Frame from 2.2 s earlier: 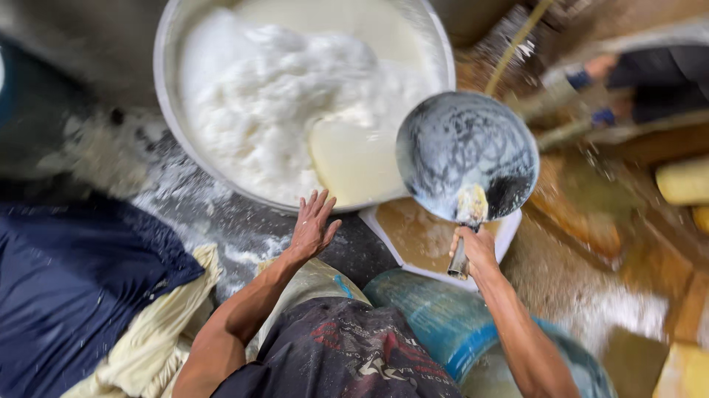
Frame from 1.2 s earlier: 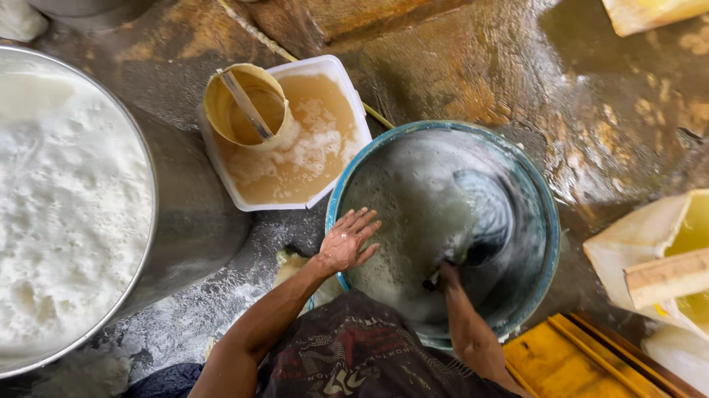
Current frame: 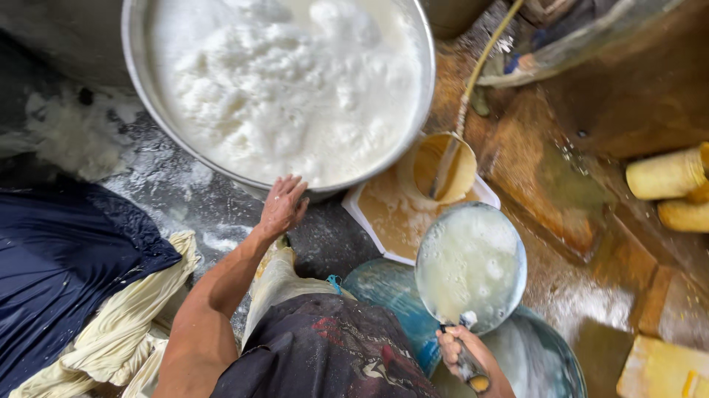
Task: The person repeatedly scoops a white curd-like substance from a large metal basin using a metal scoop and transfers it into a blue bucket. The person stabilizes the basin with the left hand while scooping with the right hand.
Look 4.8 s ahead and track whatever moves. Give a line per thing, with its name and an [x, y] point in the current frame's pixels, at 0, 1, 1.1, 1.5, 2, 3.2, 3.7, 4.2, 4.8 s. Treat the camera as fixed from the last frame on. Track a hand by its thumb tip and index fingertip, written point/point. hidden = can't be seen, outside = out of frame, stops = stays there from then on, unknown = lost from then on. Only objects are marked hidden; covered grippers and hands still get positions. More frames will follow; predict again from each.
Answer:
large metal scoop with handle: [470, 271] [552, 266] [562, 332] outside [479, 364] [405, 179] [419, 67] [309, 16] [219, 14]
left hand: [307, 203]/[307, 183] [416, 284]/[431, 268] [433, 320]/[451, 310] [443, 369]/[456, 359] [449, 357]/[462, 347] [274, 191]/[273, 170] [258, 186]/[223, 158] [251, 203]/[206, 177] [248, 212]/[204, 183]
right hand: [452, 330]/[440, 336] [487, 289]/[493, 289] [492, 332]/[495, 333] outside [434, 371]/[432, 381] [392, 226]/[396, 234] [419, 126]/[426, 119] [329, 52]/[330, 56] [242, 29]/[249, 7]

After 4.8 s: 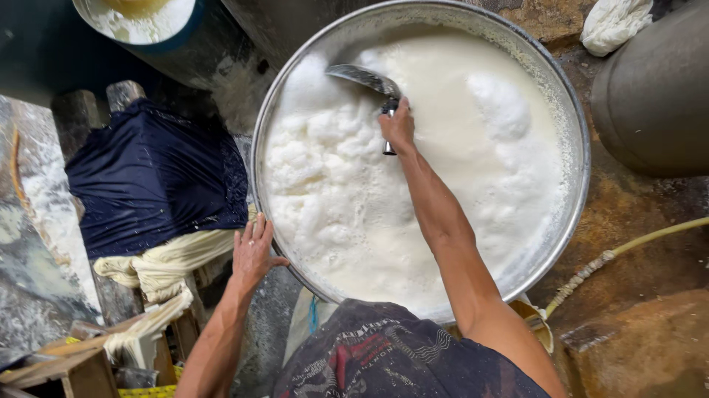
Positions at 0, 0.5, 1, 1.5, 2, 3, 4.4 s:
large metal scoop with handle: [369, 86] [405, 138] [490, 191] [467, 175] [389, 82] [470, 172] [385, 78]
left hand: [285, 266]/[268, 222] [315, 236]/[297, 203] [329, 231]/[312, 201] [324, 230]/[309, 205] [311, 235]/[296, 210] [323, 224]/[307, 196] [312, 235]/[298, 209]
right hand: [380, 108]/[403, 88] [420, 168]/[443, 135] [492, 243]/[532, 224] [454, 222]/[455, 224] [402, 124]/[418, 99] [476, 199]/[507, 172] [398, 115]/[421, 92]

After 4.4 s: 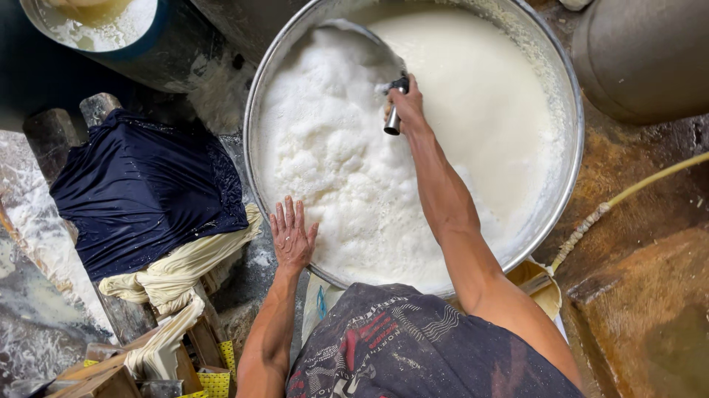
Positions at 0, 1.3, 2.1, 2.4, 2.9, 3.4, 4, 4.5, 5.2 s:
large metal scoop with handle: [369, 55] [487, 184] [392, 80] [338, 81] [380, 125] [465, 178] [469, 147] [381, 62] [390, 124]
left hand: [315, 224]/[299, 201] [331, 210]/[315, 185] [322, 218]/[302, 195] [322, 219]/[301, 195] [327, 213]/[305, 189] [335, 211]/[315, 185] [335, 216]/[314, 191] [328, 223]/[307, 199] [327, 218]/[305, 194]
right hand: [387, 91]/[407, 65] [486, 233]/[517, 213] [401, 128]/[405, 121] [364, 118]/[379, 86] [403, 159]/[415, 117] [472, 226]/[506, 200] [455, 199]/[453, 206] [400, 112]/[407, 97] [414, 157]/[427, 117]

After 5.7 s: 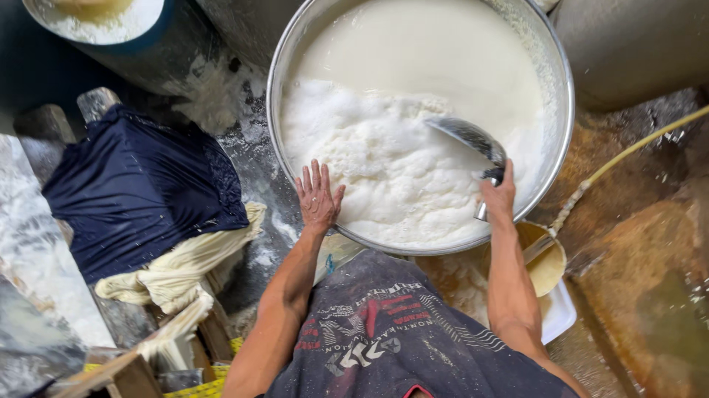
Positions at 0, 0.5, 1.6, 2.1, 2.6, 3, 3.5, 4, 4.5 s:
large metal scoop with handle: [472, 142] [453, 134] [382, 91] [445, 129] [447, 185] [405, 197] outside outside outside
left hand: [342, 187]/[323, 164] [337, 191]/[319, 168] [329, 195]/[309, 172] [338, 185]/[320, 163] [348, 198]/[339, 168] [332, 218]/[332, 186] [420, 383]/[446, 366] outside outside
right hand: [483, 183]/[510, 157] [449, 181]/[448, 181] [399, 110]/[404, 74] [441, 148]/[461, 117] [436, 203]/[462, 176] [415, 257]/[448, 231] outside outside outside

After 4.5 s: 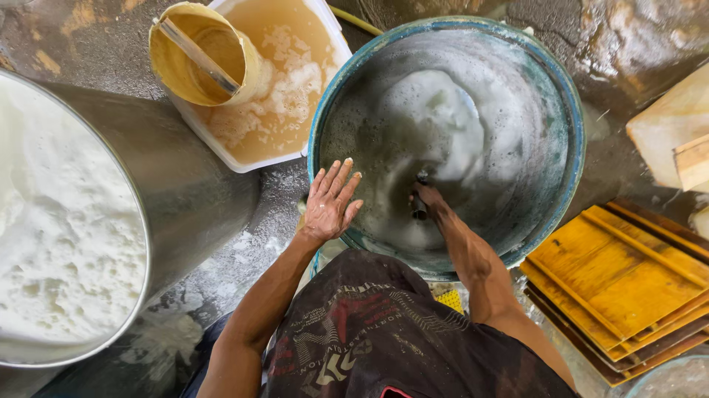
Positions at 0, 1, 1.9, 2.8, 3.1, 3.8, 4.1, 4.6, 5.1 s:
large metal scoop with handle: [430, 127] [379, 79] [93, 111] [503, 97] [436, 123] [445, 79] [362, 61] [184, 114] [79, 45]
left hand: [359, 202]/[357, 175] [202, 212]/[171, 209] [141, 207]/[124, 204] [389, 167]/[386, 135] [382, 165]/[379, 136] [226, 176]/[199, 162] [174, 230]/[149, 228] [180, 237]/[154, 236] [193, 205]/[169, 192]
right hand: [409, 182]/[407, 187] [423, 147]/[428, 158] [179, 132]/[181, 131] [488, 147]/[489, 147] [430, 181]/[421, 178] [459, 139]/[451, 154] [401, 126]/[400, 144] [254, 140]/[260, 145] [190, 111]/[189, 104]

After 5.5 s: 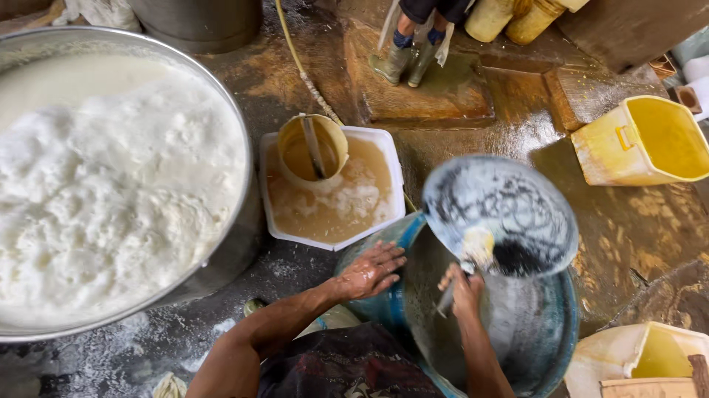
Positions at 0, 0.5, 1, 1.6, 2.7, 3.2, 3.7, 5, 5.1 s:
large metal scoop with handle: [497, 219] [494, 298] [454, 277] [458, 227] [205, 97] [51, 107] outside [193, 127] [184, 126]
left hand: [394, 280]/[403, 259] [425, 301]/[428, 281] [427, 295]/[431, 276] [211, 267]/[191, 270] [126, 309]/[80, 338] [129, 323]/[86, 355] [132, 333]/[93, 362] [121, 313]/[72, 345] [123, 315]/[74, 347]
right hand: [453, 265]/[456, 264] [465, 324]/[464, 323] [434, 312]/[437, 320] [471, 279]/[465, 293] [258, 140]/[263, 128] [99, 124]/[103, 126] [4, 176]/[4, 160] [234, 146]/[235, 131] [225, 151]/[227, 146]

